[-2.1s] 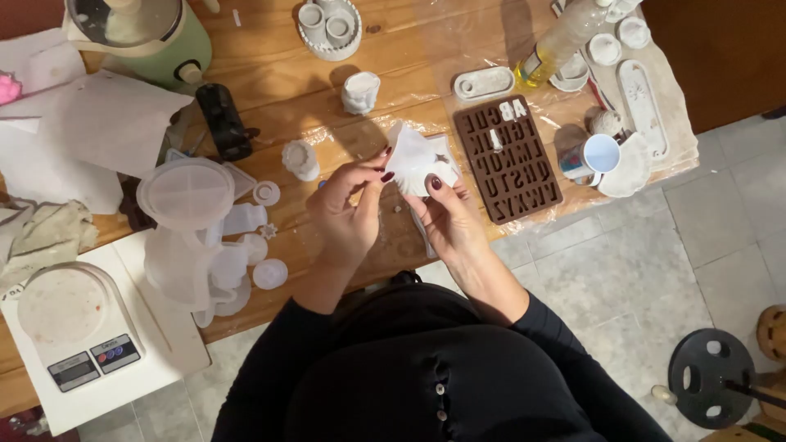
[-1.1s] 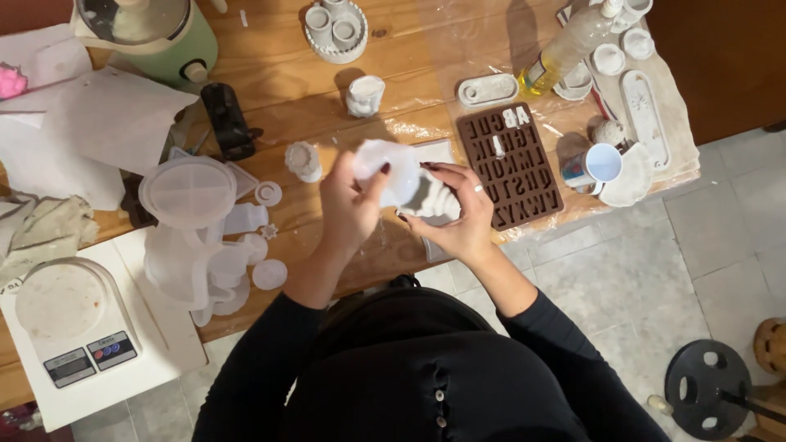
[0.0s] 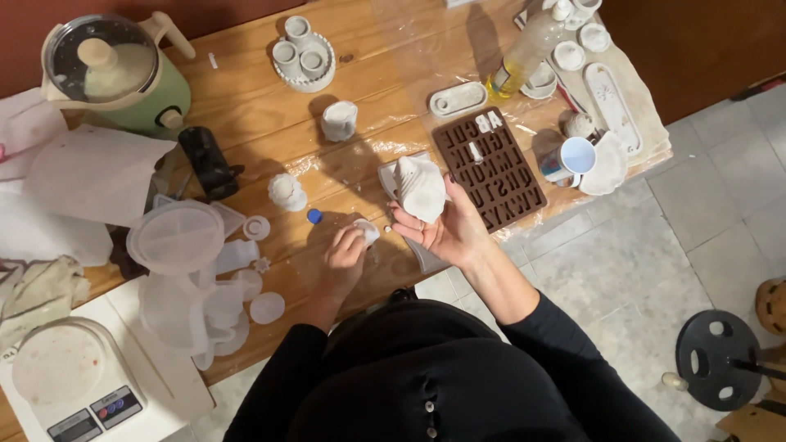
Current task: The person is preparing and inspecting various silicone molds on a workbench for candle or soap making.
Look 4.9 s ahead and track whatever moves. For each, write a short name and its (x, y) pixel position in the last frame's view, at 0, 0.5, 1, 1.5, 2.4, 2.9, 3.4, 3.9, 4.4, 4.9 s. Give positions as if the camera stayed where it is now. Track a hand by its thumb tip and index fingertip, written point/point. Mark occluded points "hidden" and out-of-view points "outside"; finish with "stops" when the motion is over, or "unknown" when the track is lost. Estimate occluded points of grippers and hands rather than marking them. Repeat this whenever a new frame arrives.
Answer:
translucent silicone shell mold: (365, 232) hidden hidden hidden hidden hidden (411, 214) stops
white shell-shaped plaster pot: (420, 189) (461, 184) (486, 212) (470, 208) (402, 216) (403, 219) (379, 215) (380, 214) (394, 213) (387, 209)
left hand: (366, 245)/(365, 240) (412, 224)/(423, 210) (426, 244)/(435, 235) (430, 257)/(436, 241) (377, 215)/(380, 194) (397, 244)/(390, 210) (390, 231)/(370, 193) (385, 226)/(371, 193) (392, 235)/(388, 196) (391, 230)/(380, 191)
right hand: (451, 175)/(404, 184) (496, 177)/(445, 172) (526, 205)/(472, 194) (509, 202)/(454, 190) (422, 212)/(407, 206) (426, 201)/(396, 205) (376, 250)/(387, 206) (378, 239)/(389, 190) (411, 252)/(430, 216) (392, 266)/(412, 216)

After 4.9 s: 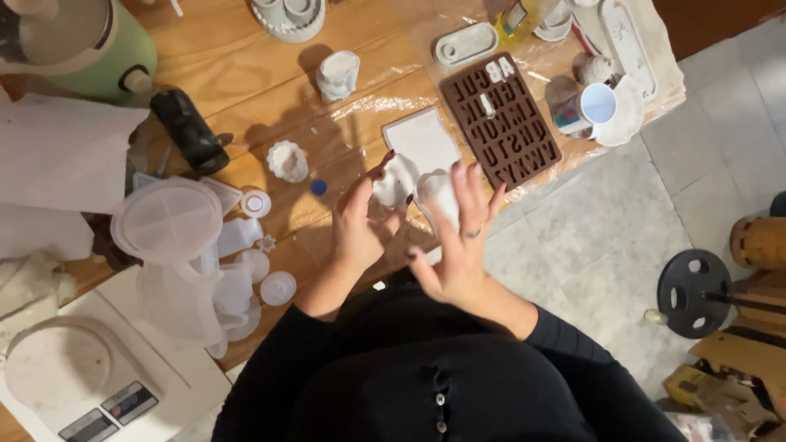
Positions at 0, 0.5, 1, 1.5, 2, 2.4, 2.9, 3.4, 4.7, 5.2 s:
white shell-shaped plaster pot: (395, 182) (411, 187) (408, 184) (408, 180) (415, 183) (438, 189) (430, 182) (415, 214) (504, 72) (530, 64)
left hand: (400, 204)/(388, 163) (408, 213)/(398, 162) (321, 166)/(372, 156) (345, 171)/(383, 170) (363, 180)/(399, 172) (420, 212)/(413, 159) (382, 185)/(412, 173) (404, 223)/(400, 200) (341, 221)/(347, 220) (344, 232)/(351, 230)
right hand: (409, 247)/(428, 190) (445, 180)/(398, 183) (401, 208)/(406, 179) (406, 208)/(414, 151) (406, 206)/(432, 143) (440, 206)/(466, 176) (481, 204)/(484, 208) (411, 240)/(419, 189) (500, 92)/(510, 63) (439, 187)/(430, 174)

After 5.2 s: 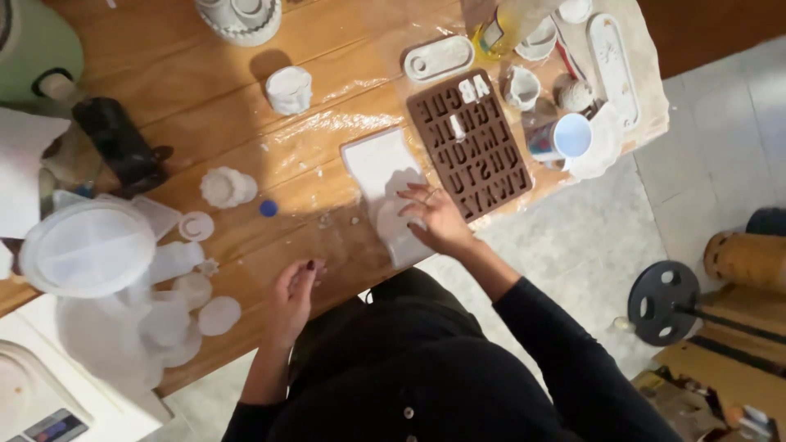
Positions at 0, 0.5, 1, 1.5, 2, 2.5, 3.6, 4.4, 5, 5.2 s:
translucent silicone shell mold: (393, 217) (345, 231) (335, 265) (340, 257) (328, 268) (344, 244) (338, 243) (342, 239) (344, 249) (306, 281)
left hand: (311, 270)/(320, 266) (330, 250)/(331, 222) (323, 266)/(331, 238) (331, 259)/(333, 248) (320, 259)/(317, 248) (343, 246)/(334, 229) (322, 249)/(312, 234) (319, 260)/(294, 255) (331, 277)/(311, 255) (286, 315)/(271, 294)
right hand: (412, 226)/(402, 214) (366, 244)/(346, 226) (337, 266)/(331, 254) (351, 257)/(349, 247) (332, 281)/(327, 256) (352, 257)/(337, 239) (350, 254)/(355, 251) (367, 248)/(381, 249) (358, 261)/(363, 258) (333, 300)/(341, 289)

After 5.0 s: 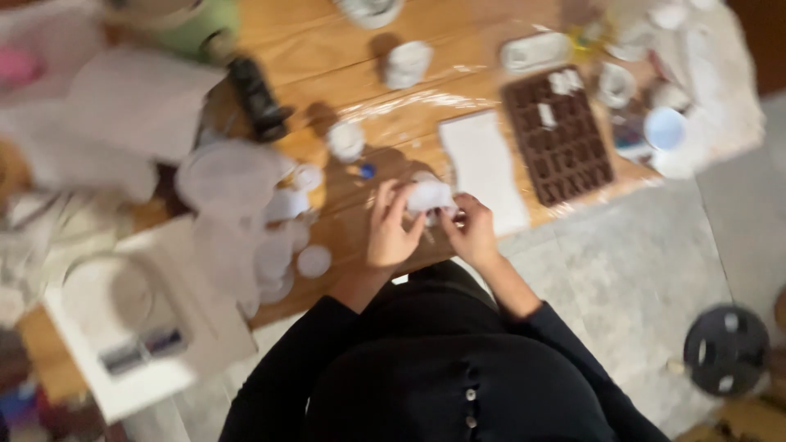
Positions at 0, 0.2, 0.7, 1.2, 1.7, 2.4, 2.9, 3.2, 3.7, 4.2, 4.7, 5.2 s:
translucent silicone shell mold: (429, 198) (385, 223) (199, 254) (207, 238) stops
silicone vase mold with ribbed plaster cast: (348, 141) (348, 141) (348, 141) (348, 141) (348, 141) (335, 134) (411, 133) (488, 163) (487, 173) stops
left hand: (421, 213)/(411, 186) (371, 243)/(364, 219) (212, 256)/(157, 246) (237, 248)/(185, 228) (321, 215)/(294, 189) (360, 147)/(320, 105) (430, 141)/(409, 96) (495, 178)/(505, 138) (497, 191)/(501, 148) (495, 162)/(487, 152) (487, 161)/(473, 162) (476, 160)/(470, 159)
right hand: (440, 211)/(445, 209) (408, 245)/(417, 236) (362, 257)/(364, 251) (523, 225)/(525, 223) (544, 230)/(544, 227) (499, 192)/(499, 185) (526, 228)/(527, 224) (529, 234)/(530, 231) (522, 211)/(522, 206) (508, 168)/(509, 166) (511, 168)/(509, 169) (512, 171)/(517, 175)

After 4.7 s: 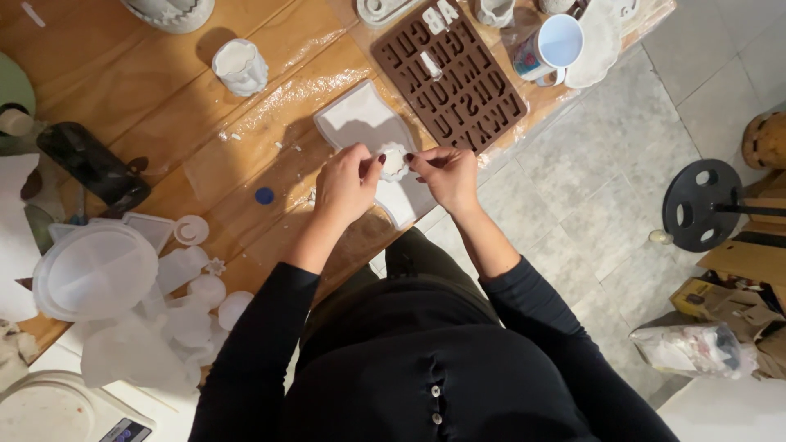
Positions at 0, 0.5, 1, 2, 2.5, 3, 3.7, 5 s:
silicone vase mold with ribbed plaster cast: (392, 162) (392, 163) (394, 164) (398, 169) (397, 164) (399, 163) (398, 169) (409, 163)
left hand: (380, 162)/(367, 168) (368, 165)/(361, 166) (365, 172)/(364, 174) (392, 161)/(375, 174) (388, 152)/(376, 161) (366, 156)/(357, 162) (373, 165)/(360, 175) (382, 167)/(386, 174)
right hand: (412, 156)/(412, 156) (415, 159)/(421, 161) (420, 159)/(424, 157) (411, 168)/(419, 161) (417, 162)/(415, 162) (437, 163)/(442, 160) (420, 161)/(421, 167) (419, 164)/(411, 156)

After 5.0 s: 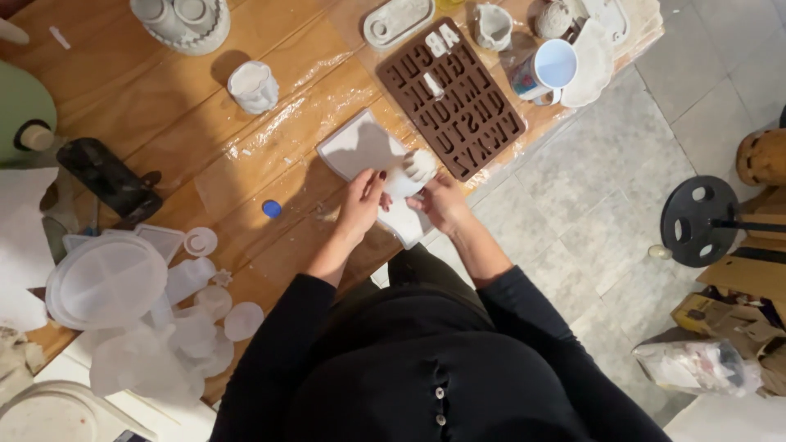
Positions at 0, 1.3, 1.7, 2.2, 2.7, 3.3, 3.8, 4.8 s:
silicone vase mold with ribbed plaster cast: (409, 174) (408, 206) (374, 239) (339, 228) (343, 229) (353, 243) (338, 231) (336, 229)
left hand: (383, 176)/(386, 183) (350, 188)/(339, 191) (331, 245)/(307, 241) (307, 265)/(314, 240) (302, 249)/(304, 244) (315, 242)/(337, 227) (323, 256)/(316, 243) (317, 245)/(313, 241)
right hand: (418, 174)/(410, 167) (466, 184)/(458, 177) (420, 228)/(414, 215) (378, 238)/(375, 225) (382, 216)/(379, 217) (382, 217)/(364, 215) (365, 242)/(358, 226) (365, 229)/(350, 221)

